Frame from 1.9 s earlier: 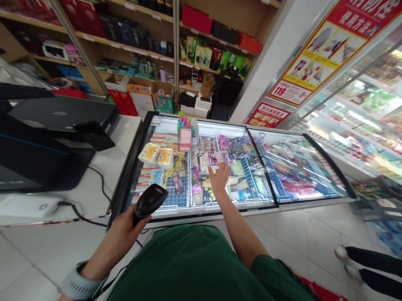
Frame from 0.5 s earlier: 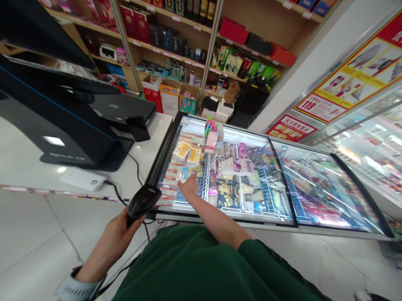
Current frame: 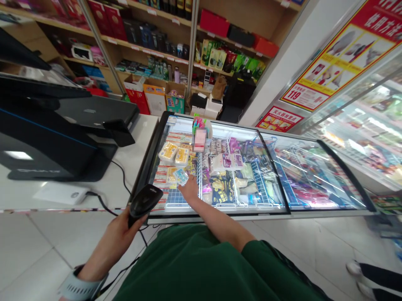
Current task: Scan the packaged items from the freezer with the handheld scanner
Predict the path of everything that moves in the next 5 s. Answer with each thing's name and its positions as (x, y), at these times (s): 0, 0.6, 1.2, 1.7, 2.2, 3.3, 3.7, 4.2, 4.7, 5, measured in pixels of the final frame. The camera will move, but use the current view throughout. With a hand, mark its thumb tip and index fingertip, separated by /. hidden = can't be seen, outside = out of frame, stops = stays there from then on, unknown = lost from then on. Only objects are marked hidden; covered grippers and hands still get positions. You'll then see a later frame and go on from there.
black handheld barcode scanner: (145, 201) (174, 191) (198, 192) (199, 192) (189, 193) (136, 212) (111, 222) (123, 212) (126, 209) (128, 206)
small pack with blue label: (181, 176) (201, 174) (213, 173) (215, 173) (230, 162) stops
left hand: (147, 214)/(142, 210) (176, 203)/(172, 196) (198, 205)/(193, 196) (201, 204)/(195, 196) (191, 206)/(184, 200) (139, 225)/(134, 220) (112, 236)/(110, 231) (125, 226)/(123, 220) (127, 222)/(122, 218) (129, 219)/(124, 214)
right hand: (180, 186)/(188, 177) (205, 185)/(210, 174) (218, 185)/(223, 175) (220, 186)/(226, 175) (229, 169)/(239, 166) (174, 186)/(188, 181) (163, 183)/(179, 178) (165, 183)/(179, 178) (167, 183)/(180, 176) (176, 187)/(185, 177)

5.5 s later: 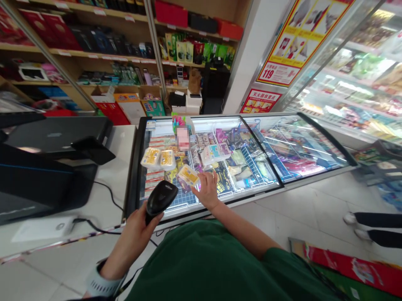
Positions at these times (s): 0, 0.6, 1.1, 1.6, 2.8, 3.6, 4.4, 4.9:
black handheld barcode scanner: (161, 199) (190, 189) (191, 188) (177, 193) (138, 205) (114, 209) (169, 193) (179, 192)
small pack with yellow label: (188, 176) (202, 173) (209, 169) (226, 149) stops
small pack with yellow label: (166, 158) (166, 158) (166, 158) (166, 158) (166, 158) hidden (188, 165) (192, 167)
left hand: (163, 212)/(159, 206) (191, 202)/(187, 196) (194, 199)/(189, 195) (182, 204)/(175, 199) (141, 217)/(137, 213) (116, 221)/(115, 218) (169, 205)/(167, 202) (179, 203)/(176, 198)
right hand: (191, 186)/(197, 175) (207, 184)/(212, 173) (212, 178)/(221, 168) (226, 155)/(234, 152) (181, 165)/(185, 160) unknown

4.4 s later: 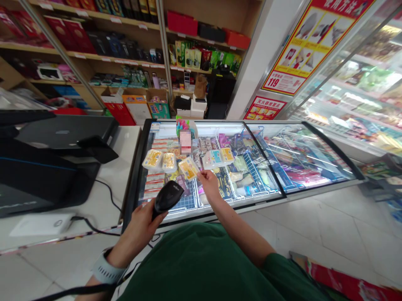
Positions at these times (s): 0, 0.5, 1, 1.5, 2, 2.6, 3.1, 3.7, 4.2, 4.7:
black handheld barcode scanner: (168, 197) (178, 197) (176, 196) (168, 198) (161, 202) (132, 212) (105, 221) (95, 227) (124, 216) (163, 203)
small pack with yellow label: (188, 169) (193, 172) (201, 178) (209, 176) stops
small pack with yellow label: (168, 161) (168, 161) (168, 161) (168, 161) (168, 161) (168, 161) (168, 161) (167, 161) (177, 167) (187, 176)
left hand: (166, 210)/(165, 206) (177, 209)/(175, 202) (177, 207)/(172, 204) (171, 210)/(166, 206) (162, 214)/(161, 209) (135, 223)/(132, 220) (109, 233)/(108, 230) (98, 240)/(98, 235) (126, 230)/(123, 225) (162, 216)/(160, 210)
right hand: (198, 173)/(199, 174) (204, 176)/(205, 177) (208, 182)/(210, 185) (214, 181)/(215, 183) (212, 181)/(214, 184) (198, 182)/(200, 185) (172, 167)/(175, 171) (169, 165)/(173, 168) (185, 170)/(186, 172) (197, 180)/(197, 180)

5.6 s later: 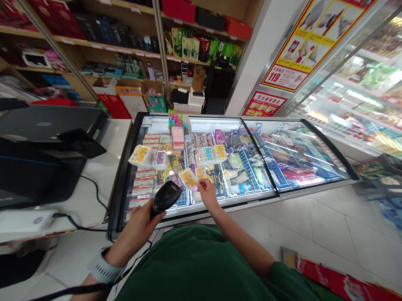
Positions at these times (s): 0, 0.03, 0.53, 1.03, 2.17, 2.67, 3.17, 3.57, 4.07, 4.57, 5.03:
black handheld barcode scanner: (166, 197) (165, 197) (155, 199) (136, 203) (81, 235) (77, 239) (105, 223) (133, 207) (160, 199) (169, 195) (165, 196)
small pack with yellow label: (188, 178) (189, 178) (201, 175) (200, 175) (201, 174) (201, 174) (201, 174) (201, 174) (201, 174) (201, 174) hidden
small pack with yellow label: (139, 155) (139, 155) (139, 155) (139, 155) (139, 155) (142, 157) (158, 164) (171, 170) (182, 178) (188, 178) (201, 176)
left hand: (165, 210)/(163, 206) (165, 210)/(163, 206) (154, 211)/(154, 205) (134, 216)/(138, 209) (78, 253)/(88, 244) (75, 260)/(84, 250) (103, 240)/(106, 229) (130, 222)/(131, 214) (156, 212)/(156, 206) (166, 207)/(165, 203) (163, 208)/(161, 204)
right hand: (198, 183)/(199, 183) (198, 183)/(199, 183) (206, 180)/(207, 181) (203, 182)/(204, 188) (137, 160)/(142, 166) (137, 162)/(140, 165) unknown

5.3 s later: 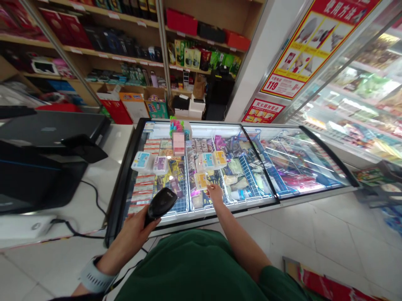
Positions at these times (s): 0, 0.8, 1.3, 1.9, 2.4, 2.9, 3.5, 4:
black handheld barcode scanner: (161, 205) (103, 221) (99, 223) (139, 206) (165, 202) (173, 202) (174, 202) (167, 202)
small pack with purple label: (161, 164) (161, 164) (160, 164) (180, 173) (190, 180) (193, 183) (193, 184) (202, 182)
left hand: (159, 217)/(157, 211) (102, 236)/(102, 228) (97, 238)/(98, 231) (136, 220)/(135, 213) (161, 215)/(160, 209) (169, 214)/(168, 210) (170, 214)/(168, 210) (165, 214)/(163, 211)
right hand: (208, 185)/(209, 187) (164, 170)/(165, 176) (162, 171)/(163, 175) (185, 180)/(186, 183) (198, 188)/(198, 190) (201, 191)/(201, 192) (201, 192)/(201, 193) (207, 186)/(207, 192)

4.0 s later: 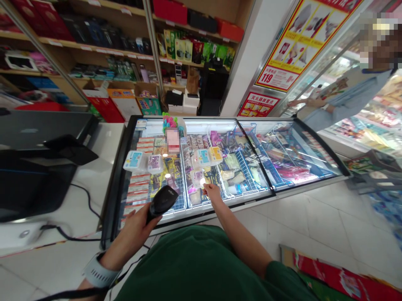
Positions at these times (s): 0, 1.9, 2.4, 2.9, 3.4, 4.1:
black handheld barcode scanner: (162, 201) (103, 223) (131, 211) (161, 205) (166, 205) (161, 206)
small pack with purple label: (155, 162) hidden (171, 173) (182, 181) (186, 185) (198, 180)
left hand: (160, 214)/(158, 211) (100, 239)/(100, 234) (128, 226)/(128, 218) (156, 219)/(155, 214) (162, 218)/(161, 213) (159, 220)/(157, 215)

